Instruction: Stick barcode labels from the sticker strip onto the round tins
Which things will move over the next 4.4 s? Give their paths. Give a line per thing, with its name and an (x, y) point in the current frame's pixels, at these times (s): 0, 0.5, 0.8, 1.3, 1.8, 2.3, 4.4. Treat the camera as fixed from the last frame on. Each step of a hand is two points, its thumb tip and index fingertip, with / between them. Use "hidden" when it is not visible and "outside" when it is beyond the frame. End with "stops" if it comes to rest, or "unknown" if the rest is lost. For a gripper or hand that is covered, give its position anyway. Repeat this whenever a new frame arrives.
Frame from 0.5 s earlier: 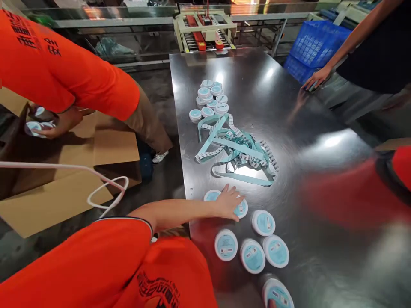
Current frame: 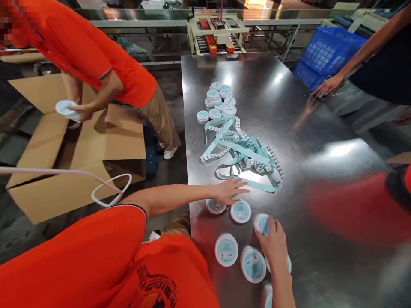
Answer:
stack of round white and blue tins: (241, 211) (241, 211) (239, 211) (236, 214) (233, 214) (234, 218) (234, 218)
stack of round white and blue tins: (226, 250) (226, 250) (226, 250) (226, 250) (226, 250) (226, 247) (208, 229)
stack of round white and blue tins: (253, 264) (253, 264) (253, 264) (253, 264) (253, 264) (251, 261) (230, 247)
stack of round white and blue tins: (283, 261) (283, 261) (283, 261) (283, 261) (283, 261) (283, 261) (267, 259)
left hand: (233, 203)/(248, 194) (216, 215)/(219, 193) (213, 210)/(230, 199) (214, 210)/(229, 193) (219, 212)/(232, 193) (221, 259)/(235, 245) unknown
right hand: (259, 229)/(268, 217) (240, 239)/(249, 229) (241, 218)/(248, 205) (239, 220)/(250, 209) (236, 222)/(243, 206) (252, 270)/(264, 257) (263, 263)/(281, 254)

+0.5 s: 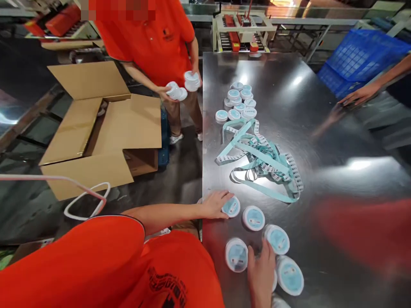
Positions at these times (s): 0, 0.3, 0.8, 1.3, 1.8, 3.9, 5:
stack of round white and blue tins: (254, 218) (252, 218) (250, 221) (250, 222) (255, 227) stops
stack of round white and blue tins: (277, 240) (277, 240) (277, 240) (277, 240) (277, 240) hidden (273, 255)
stack of round white and blue tins: (236, 254) (236, 254) (236, 254) (236, 254) (237, 253) (224, 232) (224, 232)
stack of round white and blue tins: (268, 278) (268, 278) (268, 278) (268, 278) (262, 272) (249, 257) (249, 257)
stack of round white and blue tins: (290, 275) (290, 275) (290, 275) (290, 275) (290, 275) (279, 272) (259, 274)
stack of round white and blue tins: (279, 304) (279, 304) (279, 304) (279, 304) (279, 304) (279, 304) outside
left hand: (229, 218)/(233, 196) (225, 212)/(244, 204) (227, 213)/(243, 198) (232, 216)/(247, 198) (231, 264)/(246, 252) unknown
right hand: (252, 247)/(261, 238) (253, 225)/(261, 213) (251, 227)/(263, 217) (248, 228)/(256, 213) (261, 280)/(274, 269) (274, 275)/(292, 270) (285, 305)/(294, 289)

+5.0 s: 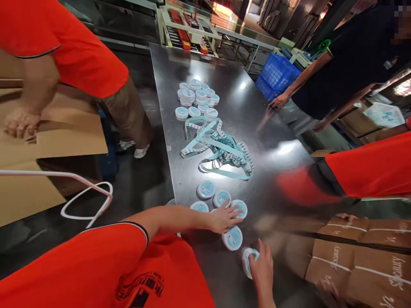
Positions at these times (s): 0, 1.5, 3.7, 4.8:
stack of round white and blue tins: (251, 262) (208, 248) hidden (213, 230)
teal barcode sticker strip: (220, 149) (220, 149) (214, 141) (217, 149)
left hand: (227, 229)/(237, 226) (205, 225)/(219, 214) (182, 146)/(179, 152) (186, 211)/(182, 213)
right hand: (253, 253)/(257, 240) (210, 262)/(200, 239) (189, 166)/(192, 169) (186, 204)/(183, 207)

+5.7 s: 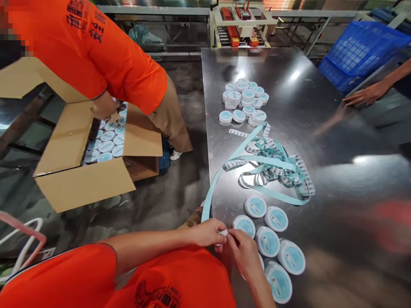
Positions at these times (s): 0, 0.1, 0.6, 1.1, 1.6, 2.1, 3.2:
small white barcode label piece: hidden hidden (225, 226) (230, 228) (256, 211) stops
left hand: (225, 243)/(223, 246) (228, 242)/(225, 244) (229, 225)/(232, 226) (232, 235)/(235, 236) (242, 226)/(243, 230) (242, 222)/(243, 223) (242, 221)/(244, 224)
right hand: (229, 233)/(223, 235) (231, 233)/(225, 235) (240, 233)/(238, 229) (241, 232)/(240, 239) (264, 213)/(263, 218) (261, 211)/(261, 219) (261, 210)/(261, 218)

